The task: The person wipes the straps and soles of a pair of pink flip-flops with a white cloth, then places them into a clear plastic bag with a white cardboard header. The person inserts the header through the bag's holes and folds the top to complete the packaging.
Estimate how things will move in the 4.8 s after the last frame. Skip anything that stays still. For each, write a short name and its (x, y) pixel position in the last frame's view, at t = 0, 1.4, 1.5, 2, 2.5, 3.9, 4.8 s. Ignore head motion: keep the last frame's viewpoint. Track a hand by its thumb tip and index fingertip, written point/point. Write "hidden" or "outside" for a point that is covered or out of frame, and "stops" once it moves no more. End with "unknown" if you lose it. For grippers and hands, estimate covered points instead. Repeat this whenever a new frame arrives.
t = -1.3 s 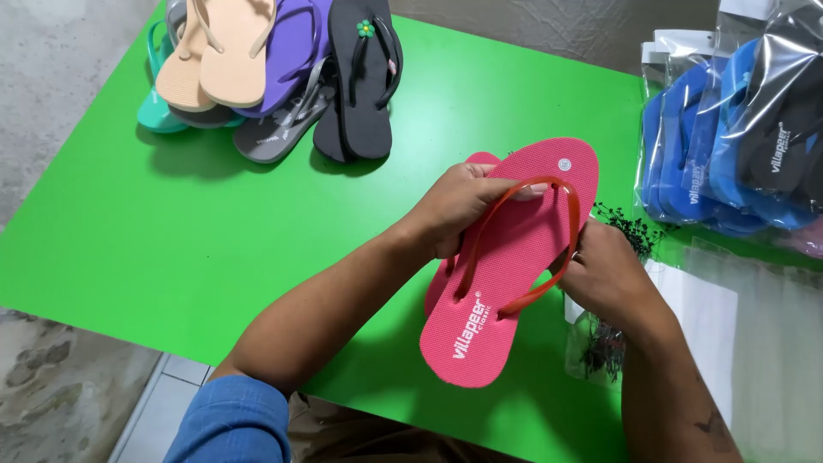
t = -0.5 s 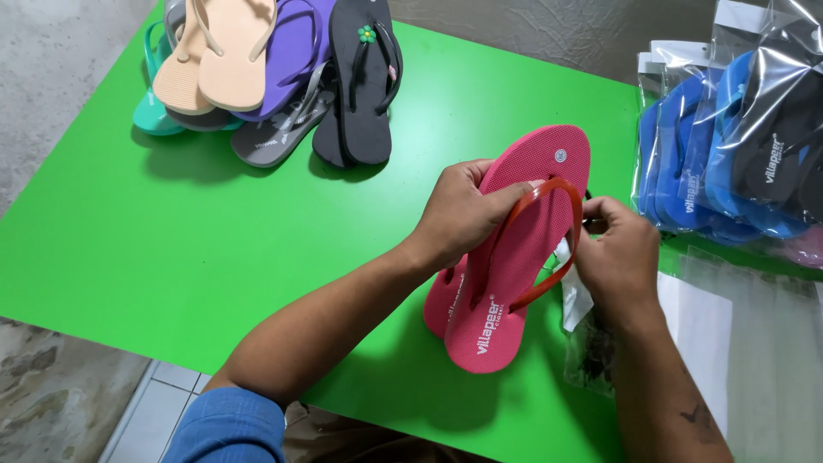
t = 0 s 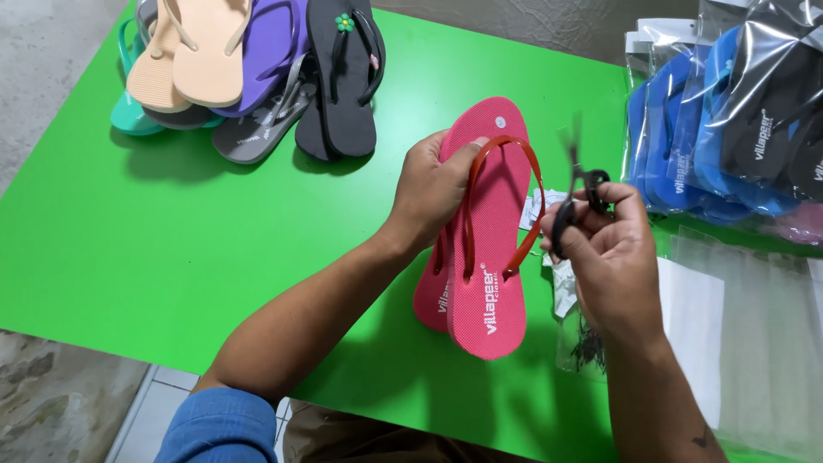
pink flip-flop (left foot): (489, 226) (433, 291) (431, 297) (437, 295) (435, 294) (379, 247) (377, 236)
black-handled scissors: (577, 184) (539, 262) (540, 263) (539, 255) (536, 256) (557, 168) (579, 237)
crumpled white cloth: (562, 280) (562, 280) (562, 280) (562, 280) (562, 280) (562, 280) (506, 273)
left hand: (483, 137)/(479, 161) (441, 233)/(463, 218) (445, 237)/(464, 219) (449, 233)/(466, 222) (457, 247)/(472, 228) (368, 168)/(363, 167) (477, 324)/(468, 194)
right hand: (561, 225)/(588, 201) (505, 282)/(513, 277) (505, 279)/(509, 284) (509, 270)/(513, 272) (507, 271)/(511, 266) (546, 177)/(578, 213) (521, 268)/(520, 246)

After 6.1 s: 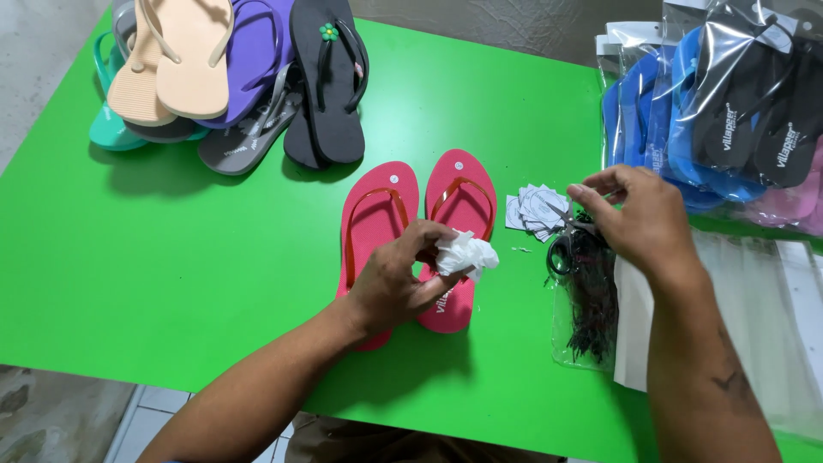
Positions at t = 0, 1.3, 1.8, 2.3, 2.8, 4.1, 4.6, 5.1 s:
pink flip-flop (right foot): (455, 229) (500, 221) (493, 214) (467, 217) (452, 202) (476, 240) (480, 247) (464, 223)
crumpled white cloth: (464, 255) (601, 170) (534, 216) (529, 228) (500, 240) (526, 189) (552, 203) (537, 228)
left hand: (467, 276)/(452, 240) (532, 183)/(516, 190) (520, 172)/(510, 178) (493, 123)/(517, 198) (464, 102)/(500, 140) (488, 127)/(498, 153) (535, 152)/(526, 188) (498, 108)/(503, 163)
right hand: (571, 192)/(586, 190) (602, 156)/(592, 143) (539, 173)/(511, 196) (537, 174)/(513, 213) (505, 195)/(489, 241) (522, 180)/(527, 172) (563, 158)/(532, 190) (545, 173)/(524, 213)

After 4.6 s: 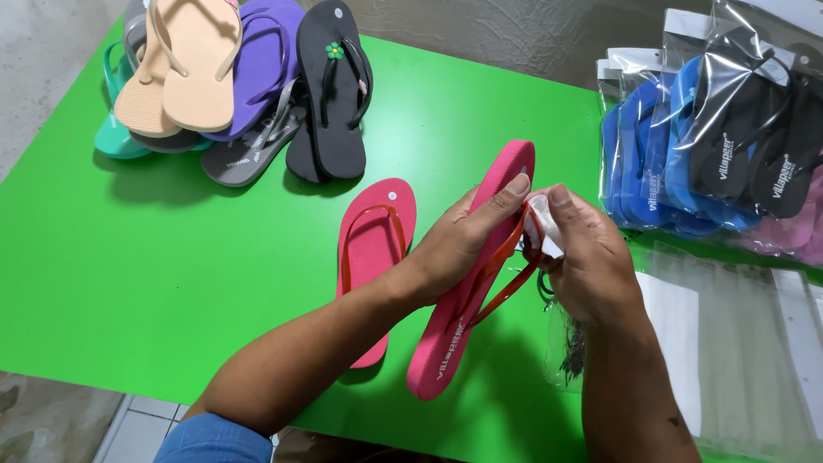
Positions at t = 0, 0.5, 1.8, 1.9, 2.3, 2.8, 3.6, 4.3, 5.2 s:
pink flip-flop (right foot): (473, 270) (456, 248) (457, 221) (473, 237) (488, 248) (450, 225) (440, 215) (476, 259) (473, 256)
crumpled white cloth: (547, 228) (528, 253) (505, 234) (518, 229) (541, 250) (479, 272) (489, 258) (541, 227) (553, 238)
left hand: (528, 181)/(519, 215) (493, 140)/(497, 191) (449, 143)/(464, 127) (486, 171)/(480, 129) (525, 202)/(499, 143) (447, 142)/(433, 121) (425, 139)/(418, 125) (502, 173)/(486, 160) (509, 184)/(473, 158)
right hand: (557, 186)/(525, 216) (538, 200)/(517, 239) (507, 221)/(503, 207) (527, 217)/(519, 207) (548, 208)/(526, 228) (506, 237)/(472, 265) (464, 245)/(480, 238) (540, 208)/(539, 208) (506, 210)/(521, 201)

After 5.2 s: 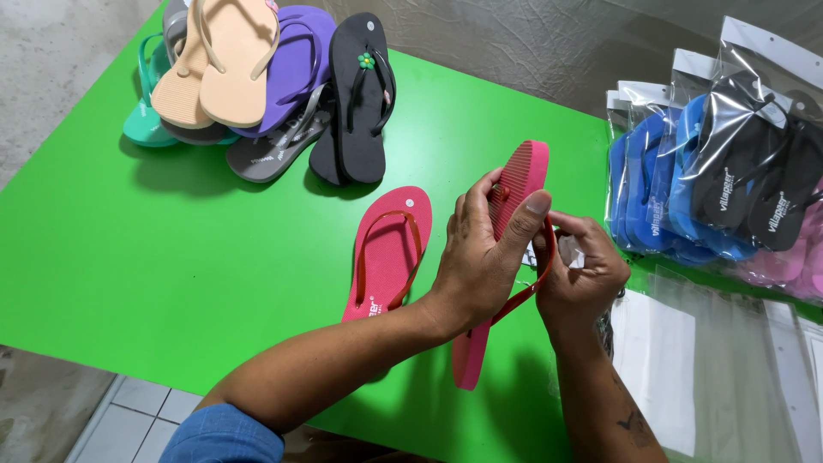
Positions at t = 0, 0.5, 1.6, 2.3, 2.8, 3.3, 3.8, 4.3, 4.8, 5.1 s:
pink flip-flop (left foot): (386, 273) (386, 273) (386, 273) (386, 273) (386, 273) (386, 273) (386, 273) (386, 273) (433, 287) (472, 241)
pink flip-flop (right foot): (499, 264) (504, 269) (553, 278) (542, 290) (537, 251) (469, 196) (520, 249) (500, 294) (518, 297) (518, 297)
crumpled white cloth: (571, 253) (574, 256) hidden (595, 222) (530, 256) (524, 322) (515, 304) (506, 288) (499, 274) (528, 258)
left hand: (546, 197)/(501, 172) (551, 200)/(510, 181) (552, 187)/(553, 248) (570, 178)/(580, 224) (497, 133)/(528, 165) (410, 96)/(483, 81) (542, 190)/(537, 221) (420, 224)/(399, 197) (442, 237)/(451, 217) (477, 181)/(468, 138)
right hand: (528, 224)/(542, 216) (533, 230)/(550, 218) (575, 212)/(538, 276) (576, 216)/(592, 198) (517, 254)/(521, 243) (512, 337)/(503, 329) (550, 234)/(556, 270) (516, 255)/(537, 257) (457, 268)/(482, 264) (491, 245)/(511, 262)

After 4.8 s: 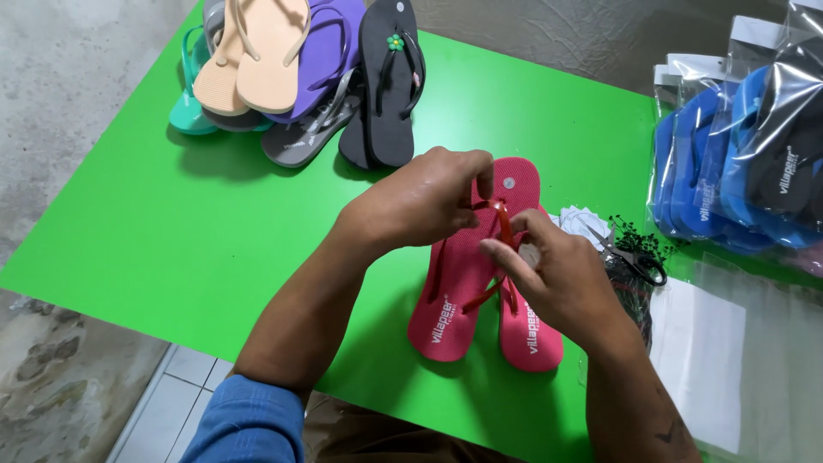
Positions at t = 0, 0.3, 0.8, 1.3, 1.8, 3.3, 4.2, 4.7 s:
pink flip-flop (left foot): (460, 268) (502, 219) (548, 224) (553, 213) (518, 193) (535, 215) (554, 195) (509, 186)
crumpled white cloth: (529, 256) (560, 239) (627, 209) (590, 222) (571, 218) (575, 202) (590, 189) (556, 212)
left hand: (470, 219)/(480, 198) (506, 159)/(498, 117) (563, 196)/(563, 186) (578, 186)/(571, 200) (512, 117)/(505, 160) (553, 129)/(556, 153) (582, 185)/(566, 132) (530, 133)/(508, 103)
right hand: (486, 249)/(511, 246) (520, 225)/(542, 243) (606, 177)/(616, 177) (613, 175)/(586, 220) (566, 196)/(552, 236) (561, 193)/(569, 210) (603, 188)/(592, 187) (536, 208)/(541, 199)

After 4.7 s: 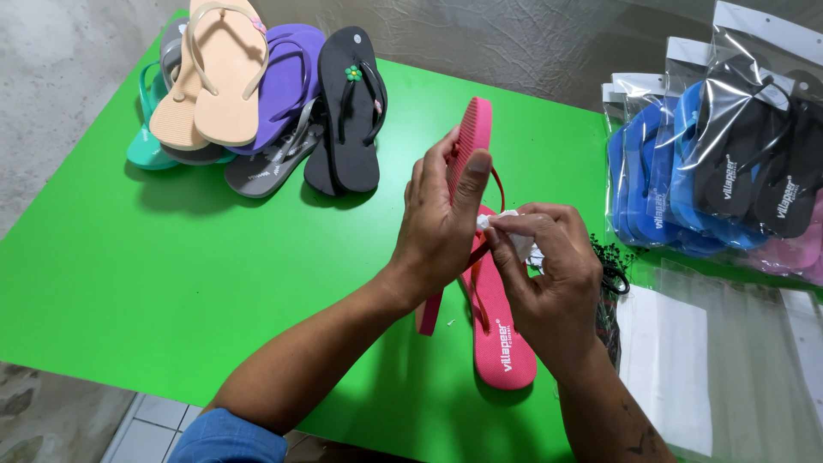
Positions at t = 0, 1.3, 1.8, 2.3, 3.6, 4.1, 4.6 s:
pink flip-flop (left foot): (457, 216) (475, 227) (439, 220) (428, 200) (444, 199) (464, 215) (489, 245)
crumpled white cloth: (511, 234) (515, 250) (463, 266) (466, 260) (579, 225) (572, 211) (549, 242)
left hand: (477, 161)/(460, 130) (496, 171)/(479, 143) (419, 132)/(444, 146) (410, 130)/(412, 114) (374, 97)/(465, 106) (423, 108)/(493, 132) (507, 178)/(531, 209)
right hand: (492, 231)/(496, 222) (538, 211)/(515, 237) (480, 241)/(452, 259) (445, 256)/(450, 252) (588, 210)/(569, 211) (580, 201)/(582, 194) (566, 208)/(535, 207)

